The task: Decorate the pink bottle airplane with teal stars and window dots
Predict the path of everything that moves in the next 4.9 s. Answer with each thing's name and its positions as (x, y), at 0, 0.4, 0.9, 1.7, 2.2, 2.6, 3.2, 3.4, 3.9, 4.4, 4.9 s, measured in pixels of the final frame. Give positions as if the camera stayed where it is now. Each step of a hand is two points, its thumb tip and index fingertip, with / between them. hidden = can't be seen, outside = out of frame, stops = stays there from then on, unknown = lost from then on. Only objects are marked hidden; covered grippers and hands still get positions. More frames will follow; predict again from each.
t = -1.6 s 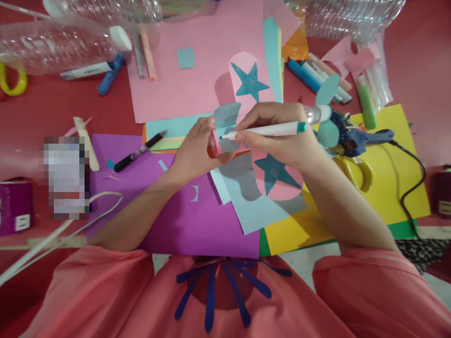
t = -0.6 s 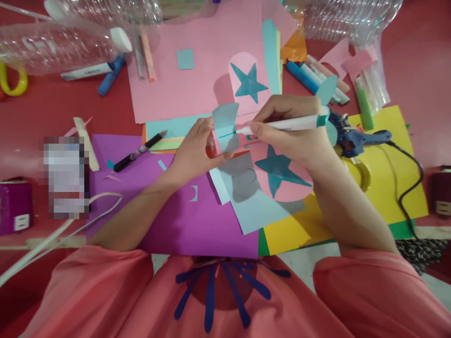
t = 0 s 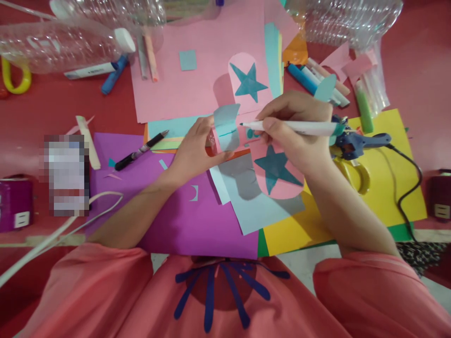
white marker with teal end: (290, 127) (281, 138) (275, 146) (264, 158) (264, 157) (264, 141) (264, 144) (265, 148) (259, 157) (264, 141) (272, 144)
right hand: (260, 123)/(262, 131) (249, 129)/(251, 141) (246, 137)/(250, 145) (238, 151)/(239, 156) (237, 152)/(237, 156) (236, 139)/(238, 139) (237, 141)/(237, 144) (236, 145)/(237, 150) (234, 154)/(236, 161) (236, 140)/(237, 137) (243, 139)/(245, 147)

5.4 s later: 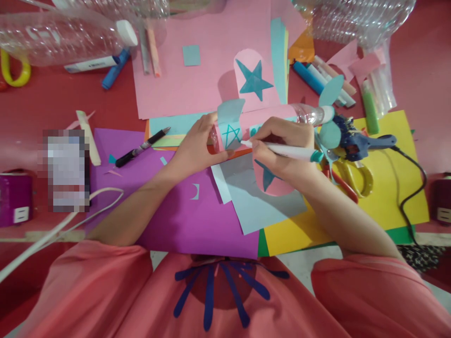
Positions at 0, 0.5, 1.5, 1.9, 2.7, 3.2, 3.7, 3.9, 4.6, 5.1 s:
white marker with teal end: (280, 149) (289, 144) (274, 152) (279, 150) (272, 140) (270, 140) (271, 138) (269, 139) (274, 142) (274, 141)
right hand: (252, 144)/(257, 151) (251, 135)/(255, 149) (246, 145)/(247, 154) (253, 145)/(257, 155) (243, 136)/(243, 135) (243, 138)/(240, 137) (243, 135)/(241, 135) (243, 137)/(241, 134) (245, 136)/(242, 140) (245, 136)/(242, 138)

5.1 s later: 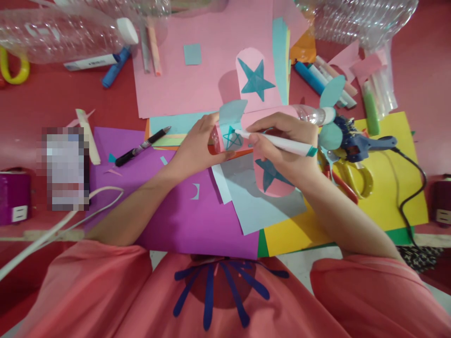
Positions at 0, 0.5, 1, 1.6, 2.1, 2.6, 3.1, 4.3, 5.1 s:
white marker with teal end: (276, 142) (278, 142) (282, 142) (283, 141) (283, 141) (269, 150) (271, 150) (273, 150) (276, 146)
right hand: (246, 136)/(243, 138) (248, 135)/(247, 140) (250, 137)/(250, 141) (250, 131)/(251, 141) (251, 132)/(251, 142) (244, 142)/(241, 145) (242, 144)/(239, 146) (244, 143)/(242, 148) (249, 139)/(246, 145)

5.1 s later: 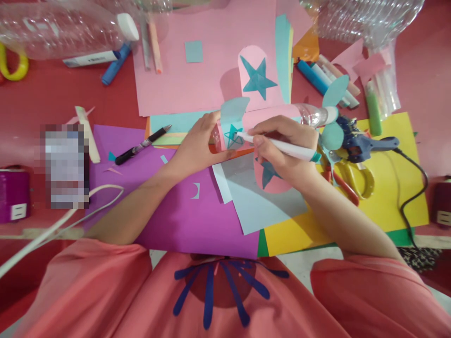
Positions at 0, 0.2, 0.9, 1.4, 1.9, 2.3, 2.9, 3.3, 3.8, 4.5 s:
white marker with teal end: (278, 146) (278, 146) (279, 147) (279, 145) (281, 144) (281, 146) (276, 150) (269, 152) stops
right hand: (251, 138)/(247, 144) (250, 138)/(246, 144) (251, 139)/(247, 147) (251, 135)/(250, 143) (253, 134)/(250, 144) (254, 134)/(251, 145) (248, 143)/(245, 149) (242, 146)/(240, 148) stops

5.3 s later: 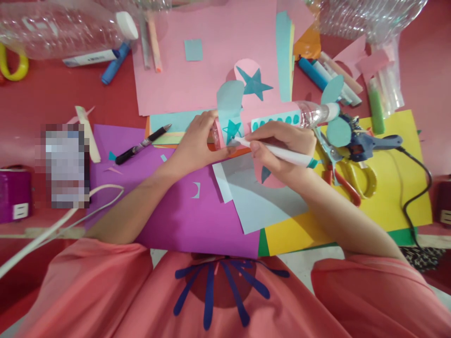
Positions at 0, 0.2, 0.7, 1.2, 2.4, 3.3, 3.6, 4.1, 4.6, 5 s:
white marker with teal end: (275, 151) (274, 150) (273, 151) (281, 146) (284, 144) (286, 145) (282, 144) (283, 144) (280, 147) (286, 146)
right hand: (248, 143)/(244, 148) (249, 142)/(244, 146) (247, 144)/(242, 147) (252, 137)/(251, 145) (252, 136)/(248, 145) (253, 134)/(251, 147) (252, 135)/(250, 145) (253, 134)/(252, 147) (251, 139)/(250, 149) (253, 137)/(255, 150)

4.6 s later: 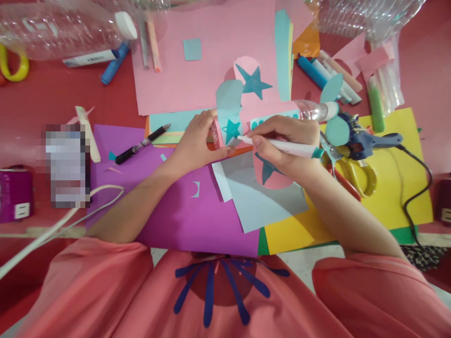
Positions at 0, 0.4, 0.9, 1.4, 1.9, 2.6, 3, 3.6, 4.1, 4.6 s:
white marker with teal end: (279, 146) (285, 145) (283, 145) (266, 148) (265, 149) (269, 149) (266, 149) (269, 150) (268, 150) (284, 144)
left hand: (240, 153)/(224, 126) (237, 152)/(225, 125) (237, 152)/(225, 123) (241, 155)/(222, 133) (240, 155)/(220, 133) (240, 155)/(219, 134) (243, 155)/(219, 134) (243, 156)/(221, 132) stops
right hand: (249, 137)/(249, 148) (252, 136)/(254, 148) (252, 136)/(253, 148) (240, 148)/(240, 146) (238, 148)/(237, 146) (242, 145)/(241, 147) (238, 146)/(239, 146) (241, 147)/(241, 148) (242, 146)/(240, 148) (255, 137)/(250, 139)

